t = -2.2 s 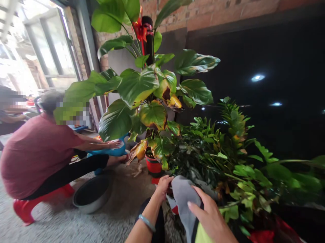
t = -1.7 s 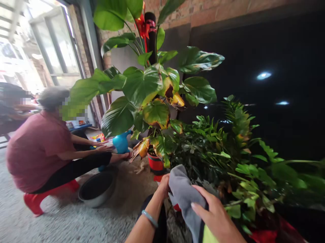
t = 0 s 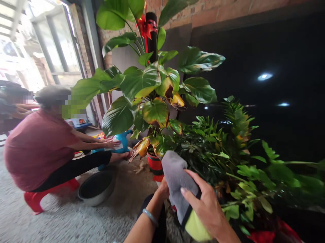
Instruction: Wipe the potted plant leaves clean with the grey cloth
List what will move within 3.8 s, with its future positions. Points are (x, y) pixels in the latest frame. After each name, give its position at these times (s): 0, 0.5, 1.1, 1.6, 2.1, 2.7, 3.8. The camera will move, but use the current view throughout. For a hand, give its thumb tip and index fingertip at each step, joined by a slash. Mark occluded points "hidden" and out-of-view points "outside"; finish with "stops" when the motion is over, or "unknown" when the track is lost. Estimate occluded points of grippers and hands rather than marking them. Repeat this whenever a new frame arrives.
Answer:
grey and yellow cloth: (182, 192) (184, 180) (185, 172) (205, 173) (208, 173) (191, 199) (184, 207)
right hand: (186, 188)/(182, 171) (187, 175)/(183, 158) (189, 175)/(187, 161) (206, 173)/(209, 164) (210, 171)/(212, 167) (194, 184)/(192, 177) (187, 194)/(184, 182)

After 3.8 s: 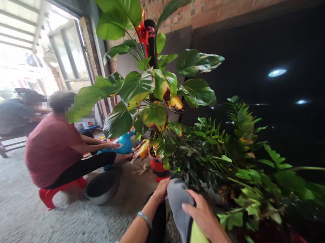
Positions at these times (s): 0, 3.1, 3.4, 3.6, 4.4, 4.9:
grey and yellow cloth: (182, 211) (176, 161) (180, 169) (187, 183) (216, 215) (208, 219)
left hand: (175, 180)/(172, 184) (183, 182)/(181, 188) (182, 183)/(180, 187) (182, 184)/(181, 187) (182, 181)/(180, 188) (182, 180)/(178, 187)
right hand: (186, 199)/(183, 186) (183, 169)/(181, 156) (188, 175)/(184, 159) (190, 182)/(186, 170) (219, 202)/(221, 187) (213, 216)/(209, 198)

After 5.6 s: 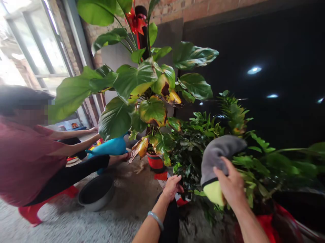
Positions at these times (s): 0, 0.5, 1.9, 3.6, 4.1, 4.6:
grey and yellow cloth: (215, 165) (221, 164) (206, 195) (175, 168) (178, 164) (216, 178)
right hand: (215, 171)/(215, 162) (218, 170)/(221, 162) (210, 182)/(208, 170) (182, 171)/(178, 156) (186, 166)/(181, 152) (216, 170)/(216, 157)

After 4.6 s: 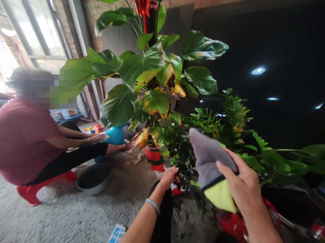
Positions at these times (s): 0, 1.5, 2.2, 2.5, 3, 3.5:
grey and yellow cloth: (213, 170) (199, 188) (210, 154) (193, 202) (191, 198) (183, 178)
right hand: (214, 163)/(214, 151) (205, 174)/(201, 163) (212, 158)/(213, 150) (200, 191)/(196, 180) (199, 191)/(194, 178) (180, 172)/(187, 166)

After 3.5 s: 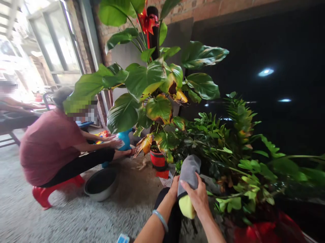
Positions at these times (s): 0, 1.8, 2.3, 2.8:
grey and yellow cloth: (188, 185) (187, 196) (186, 195) (189, 206)
right hand: (184, 178)/(192, 172) (187, 189)/(183, 174) (186, 188)/(184, 175) (191, 193)/(193, 181)

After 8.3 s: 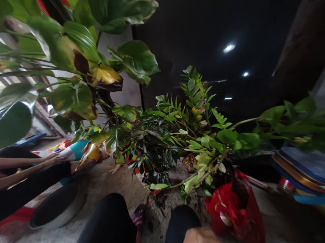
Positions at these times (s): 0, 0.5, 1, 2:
clear plastic water bottle: hidden outside outside (230, 213)

